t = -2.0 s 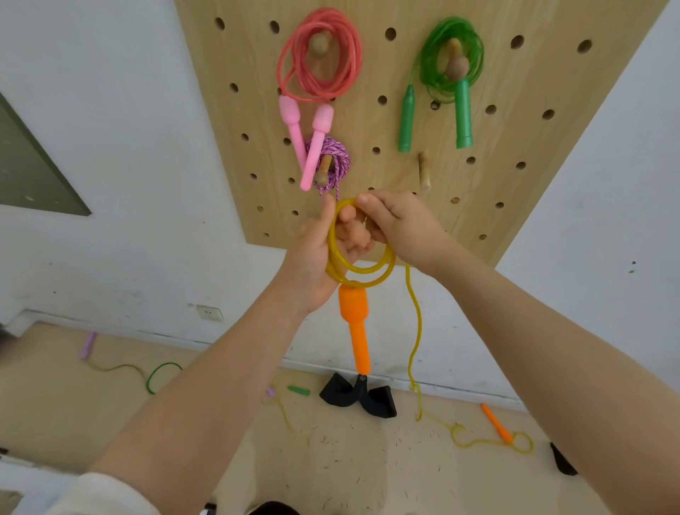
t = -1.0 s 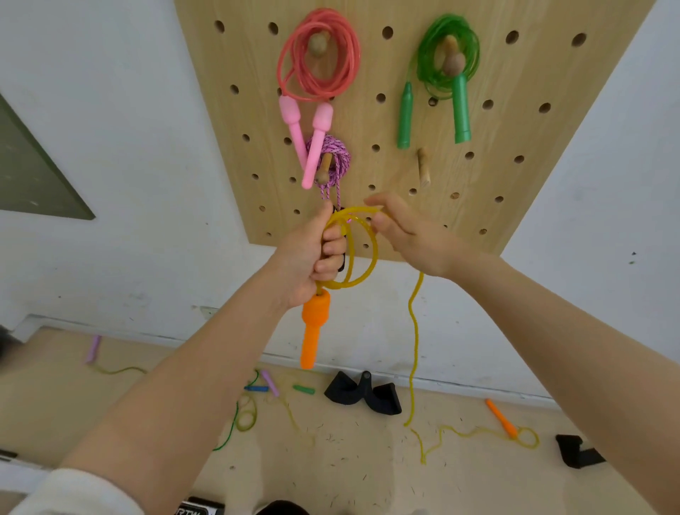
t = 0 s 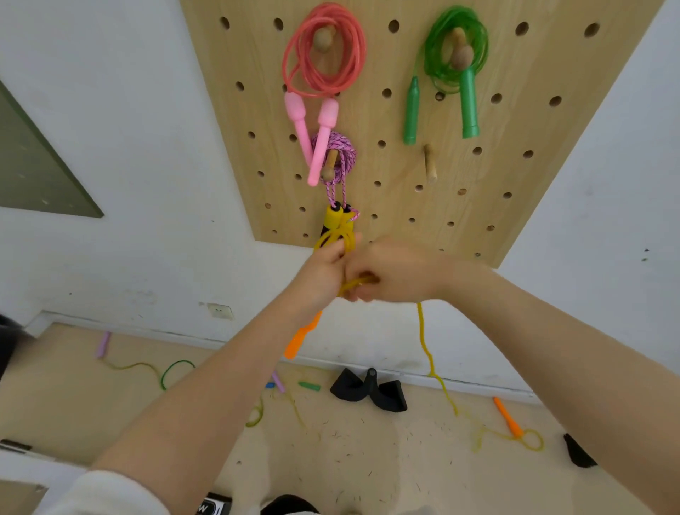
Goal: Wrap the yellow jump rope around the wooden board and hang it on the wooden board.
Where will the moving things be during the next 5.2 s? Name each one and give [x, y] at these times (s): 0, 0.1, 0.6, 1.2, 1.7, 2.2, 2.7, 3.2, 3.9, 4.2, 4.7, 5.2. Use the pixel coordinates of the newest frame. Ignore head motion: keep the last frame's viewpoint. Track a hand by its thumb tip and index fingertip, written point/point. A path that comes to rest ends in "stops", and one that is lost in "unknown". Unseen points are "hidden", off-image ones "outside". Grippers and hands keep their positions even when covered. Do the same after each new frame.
yellow jump rope with orange handles: [342, 265] [347, 270] [350, 291] [300, 263] [324, 287] [295, 276] [312, 284] [337, 294] [311, 256] [303, 274] [338, 297] [295, 250]
left hand: [357, 251]/[373, 250] [359, 253]/[368, 265] [353, 231]/[338, 256] [283, 206]/[296, 214] [345, 242]/[337, 283] [251, 217]/[269, 233] [319, 234]/[316, 252] [347, 241]/[356, 266] [279, 202]/[289, 216] [281, 228]/[288, 241] [352, 238]/[354, 260] [260, 200]/[271, 209]
right hand: [353, 288]/[354, 289] [359, 261]/[366, 249] [355, 232]/[365, 262] [374, 296]/[383, 303] [328, 281]/[351, 255] [335, 297]/[324, 304] [335, 289]/[343, 290] [344, 288]/[352, 285] [371, 250]/[365, 268] [378, 314]/[377, 323] [346, 274]/[363, 266] [377, 302]/[364, 293]

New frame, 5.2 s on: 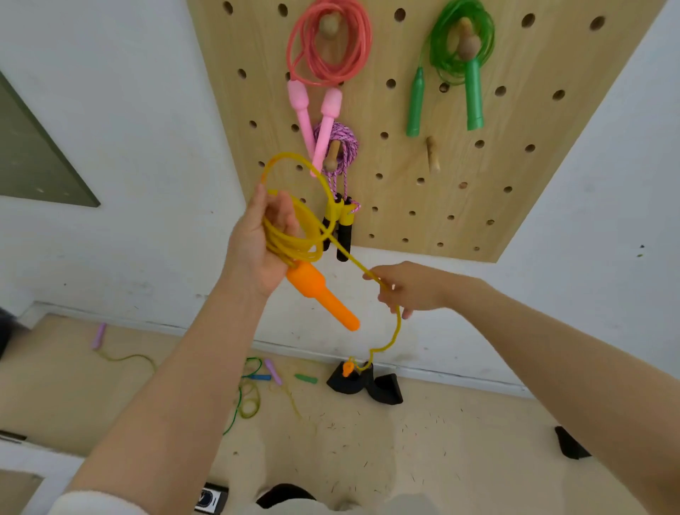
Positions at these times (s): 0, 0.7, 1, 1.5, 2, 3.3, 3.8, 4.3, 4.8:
yellow jump rope with orange handles: [297, 239] [343, 284] [360, 286] [312, 239] [318, 262] [351, 269] [293, 249] [332, 294] [342, 281]
left hand: [265, 188]/[275, 196] [346, 239]/[354, 274] [347, 222]/[363, 243] [287, 188]/[290, 205] [338, 248]/[334, 257] [329, 220]/[339, 239] [305, 221]/[310, 226] [345, 234]/[327, 280] [355, 257]/[343, 264]
right hand: [378, 292]/[366, 284] [348, 263]/[361, 230] [349, 224]/[340, 241] [373, 255]/[360, 272] [343, 307]/[338, 287] [342, 218]/[348, 243] [352, 305]/[335, 305] [334, 277]/[320, 218] [345, 257]/[344, 261]

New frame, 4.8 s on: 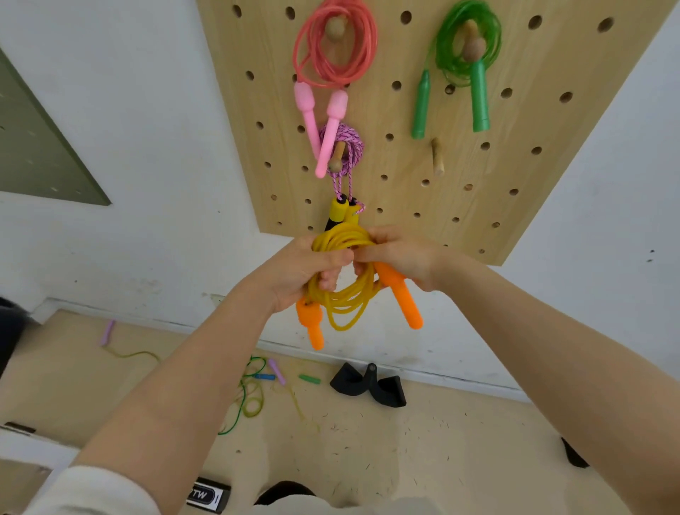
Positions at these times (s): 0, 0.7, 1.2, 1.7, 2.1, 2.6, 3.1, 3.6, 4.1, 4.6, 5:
yellow jump rope with orange handles: [343, 281] [325, 275] [325, 292] [326, 313] [308, 265] [307, 259] [248, 227] [154, 209] [129, 198] [18, 170] outside
left hand: [357, 258]/[344, 265] [306, 244]/[314, 253] [316, 279]/[315, 288] [325, 288]/[327, 302] [309, 236]/[325, 239] [303, 230]/[317, 222] [243, 202]/[253, 197] [146, 190]/[138, 185] [110, 168]/[115, 171] outside outside
right hand: [347, 258]/[346, 262] [329, 258]/[341, 248] [332, 225]/[346, 242] [316, 236]/[322, 224] [311, 262]/[306, 223] [299, 240]/[279, 228] [251, 218]/[245, 196] [135, 167]/[151, 176] [118, 175]/[140, 186] [0, 137]/outside outside

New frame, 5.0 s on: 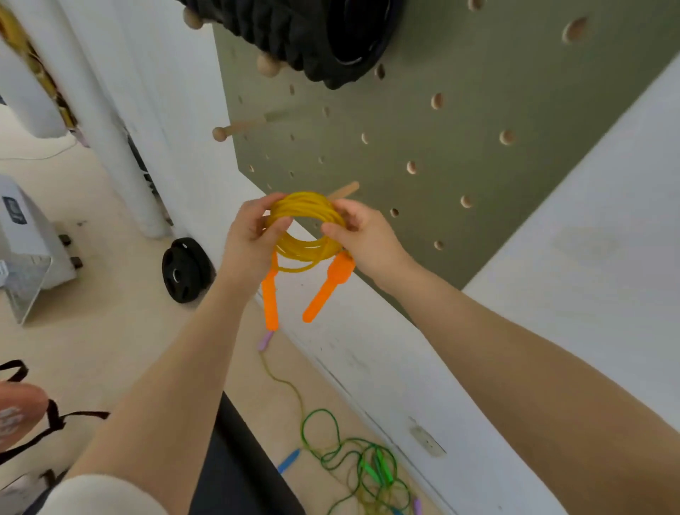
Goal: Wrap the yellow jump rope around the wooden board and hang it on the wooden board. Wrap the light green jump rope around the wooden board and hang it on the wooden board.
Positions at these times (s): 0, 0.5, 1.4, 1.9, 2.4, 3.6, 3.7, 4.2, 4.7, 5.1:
yellow jump rope with orange handles: [305, 234] [356, 206] hidden hidden hidden hidden hidden hidden hidden hidden
light green jump rope with purple handles: [356, 478] [356, 478] [356, 478] [356, 478] [370, 486] outside outside outside outside hidden
left hand: [288, 220]/[288, 197] [339, 179]/[343, 168] outside outside outside outside unknown
right hand: [321, 228]/[319, 208] [364, 205]/[386, 197] outside outside outside outside outside unknown

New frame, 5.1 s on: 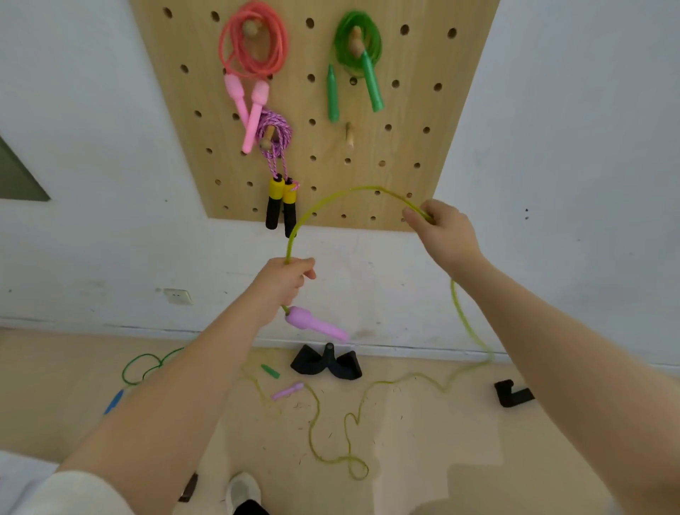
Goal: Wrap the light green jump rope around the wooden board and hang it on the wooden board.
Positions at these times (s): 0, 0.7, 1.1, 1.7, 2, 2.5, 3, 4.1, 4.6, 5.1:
light green jump rope with purple handles: [361, 191] [336, 317] [327, 293] [316, 299] [327, 315] [357, 335] [352, 319] [344, 323] [355, 320] [357, 304]
left hand: [312, 260]/[314, 276] [343, 271]/[355, 247] [340, 268]/[331, 311] [338, 243]/[354, 227] [357, 262]/[369, 253] [353, 245]/[350, 284] [338, 232]/[358, 264] [360, 273]/[376, 270] [351, 246]/[351, 283] [340, 226]/[340, 249]
right hand: [407, 207]/[416, 230] [349, 317]/[349, 324] [353, 263]/[367, 253] [343, 301]/[350, 312] [349, 300]/[345, 298] [351, 263]/[341, 255] [372, 244]/[360, 261] [347, 311]/[362, 296] [370, 254]/[351, 244] [365, 231]/[364, 269]

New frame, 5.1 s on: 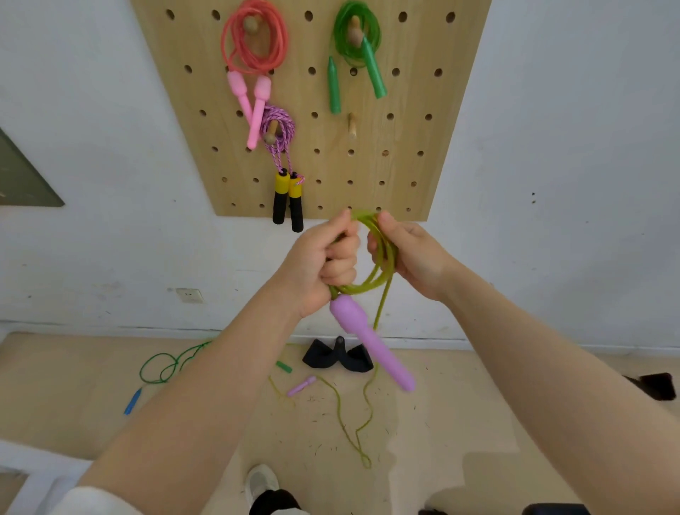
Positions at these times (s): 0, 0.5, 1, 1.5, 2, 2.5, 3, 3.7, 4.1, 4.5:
light green jump rope with purple handles: [367, 276] [321, 282] [347, 296] [358, 300] [329, 277] [323, 285] [357, 303] [345, 257] [311, 273] [343, 295]
left hand: [347, 208]/[347, 231] [329, 231]/[340, 241] [349, 250]/[351, 277] [347, 224]/[341, 262] [304, 230]/[316, 249] [334, 253]/[330, 267] [341, 225]/[344, 267] [314, 199]/[331, 221] [317, 237]/[327, 244] [346, 274]/[352, 287]
right hand: [372, 213]/[372, 250] [344, 317]/[368, 327] [347, 274]/[345, 234] [345, 239]/[347, 243] [352, 308]/[361, 324] [356, 290]/[363, 291] [340, 259]/[334, 261] [366, 229]/[355, 272] [356, 309]/[366, 322] [351, 274]/[368, 272]

